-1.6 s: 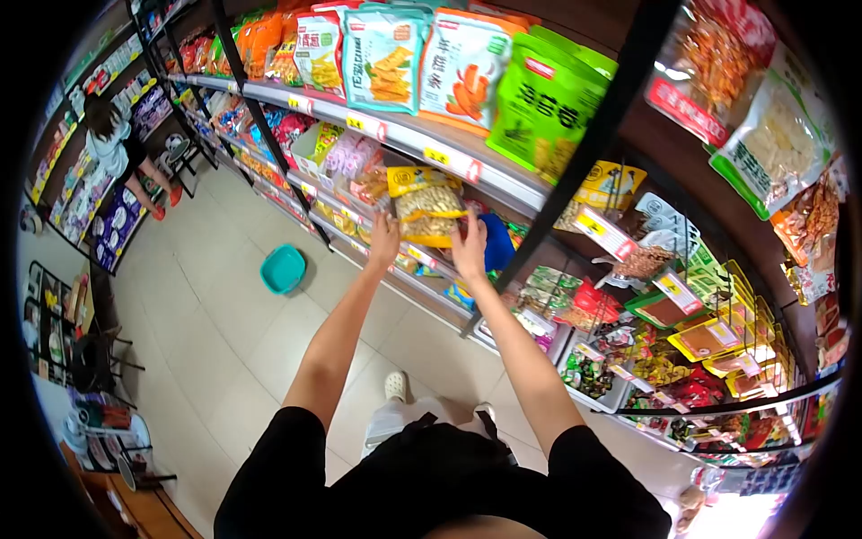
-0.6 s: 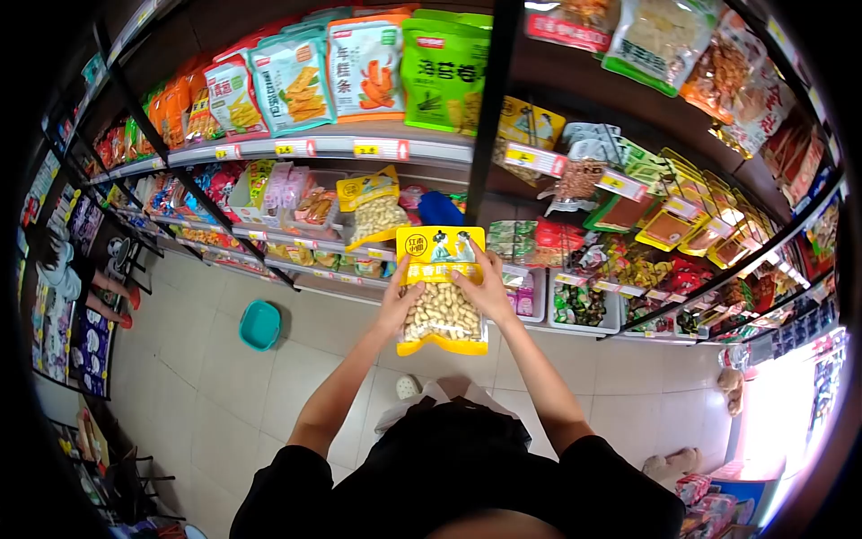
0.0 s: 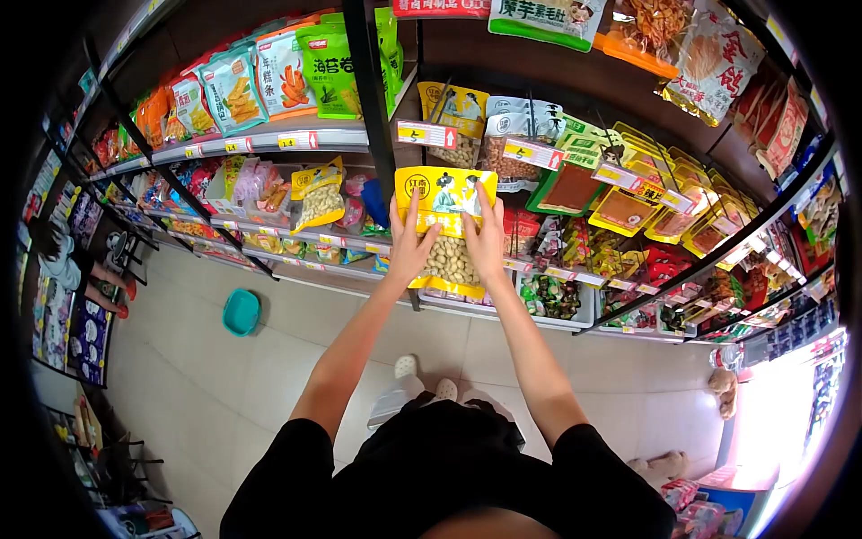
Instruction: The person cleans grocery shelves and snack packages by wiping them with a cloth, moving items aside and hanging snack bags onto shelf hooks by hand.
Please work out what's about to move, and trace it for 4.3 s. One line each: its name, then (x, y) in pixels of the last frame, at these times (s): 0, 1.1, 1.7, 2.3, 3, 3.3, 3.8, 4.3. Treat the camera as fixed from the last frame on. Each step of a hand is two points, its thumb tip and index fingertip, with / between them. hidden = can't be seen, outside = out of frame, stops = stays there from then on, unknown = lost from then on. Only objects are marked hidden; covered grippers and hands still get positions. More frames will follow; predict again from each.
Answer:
yellow peanut bag: (446, 232) (442, 164) (441, 160) (443, 143) (444, 117) stops
yellow peanut bag: (318, 195) (318, 195) (318, 195) (318, 195) (318, 195) (318, 195) (310, 193) (300, 196)
left hand: (437, 226)/(415, 191) (438, 178)/(416, 152) (441, 173)/(420, 150) (449, 168)/(433, 141) (439, 214)/(444, 196) (332, 248)/(334, 233) (311, 213)/(303, 193) (297, 205)/(287, 188)
right hand: (466, 215)/(480, 183) (466, 164)/(474, 136) (460, 162)/(468, 133) (461, 160)/(472, 130) (457, 223)/(462, 195) (390, 251)/(385, 226) (316, 214)/(315, 191) (316, 225)/(311, 199)

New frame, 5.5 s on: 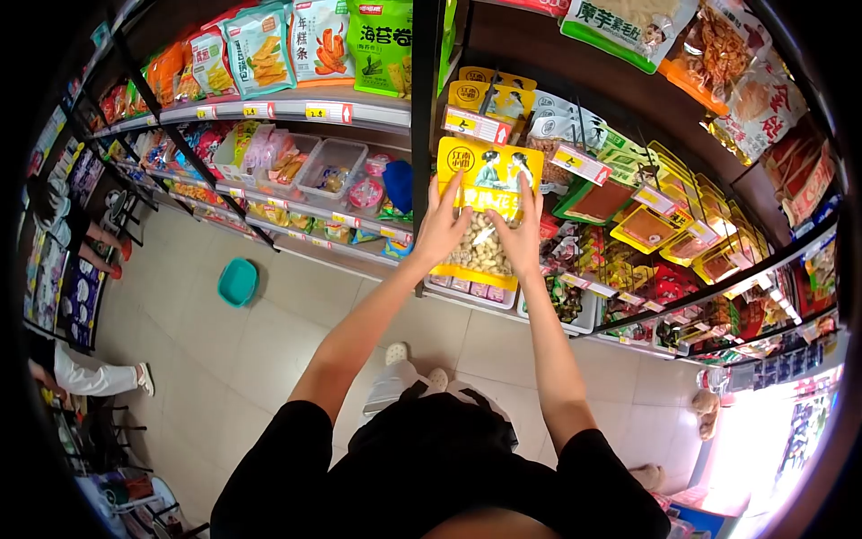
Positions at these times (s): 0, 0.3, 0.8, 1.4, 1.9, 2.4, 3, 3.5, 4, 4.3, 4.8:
yellow peanut bag: (485, 213) (488, 183) (485, 167) (478, 172) (480, 162) (483, 123) stops
left hand: (469, 210)/(458, 173) (472, 189)/(464, 154) (475, 176)/(464, 142) (479, 172)/(469, 140) (482, 170)/(476, 141) (488, 145)/(496, 116) (396, 241)/(404, 234) (399, 201)/(394, 211) (472, 211)/(477, 202) (531, 173)/(517, 153) (558, 156)/(549, 117)
right hand: (490, 214)/(524, 172) (493, 193)/(524, 157) (489, 178)/(517, 144) (483, 184)/(508, 151) (484, 173)/(512, 144) (495, 170)/(512, 136) (479, 285)/(475, 265) (486, 300)/(483, 278) (548, 187)/(580, 172) (538, 184)/(570, 175) (549, 166)/(585, 148)

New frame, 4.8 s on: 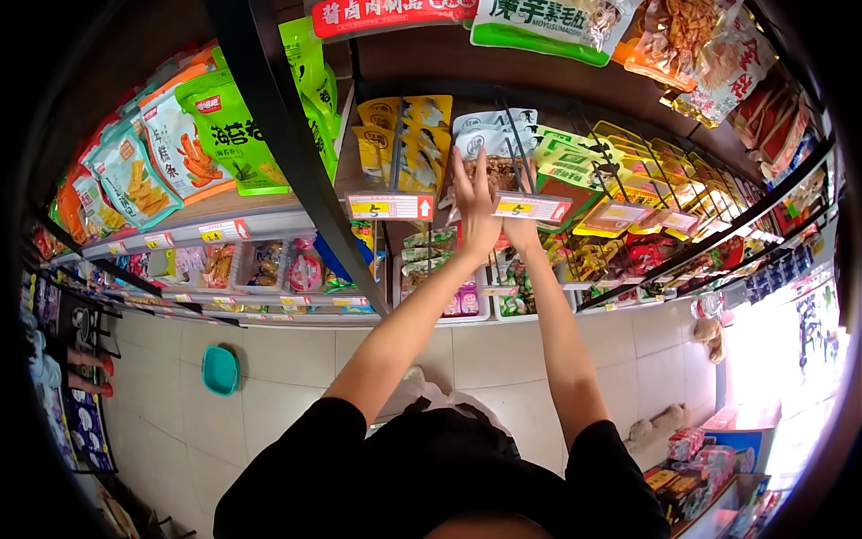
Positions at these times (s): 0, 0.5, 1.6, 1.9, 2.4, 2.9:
bunch of white nut bags: (493, 156) (494, 153) (490, 149) (492, 154) (486, 185) (497, 186)
left hand: (498, 187)/(476, 147) (494, 168)/(444, 138) (485, 163)/(451, 147) (489, 174)/(449, 152) (472, 207)/(451, 182) (482, 218)/(445, 190)
right hand: (490, 196)/(526, 162) (504, 201)/(540, 171) (503, 203)/(525, 178) (507, 195)/(533, 179) (499, 217)/(523, 189) (506, 227)/(523, 201)

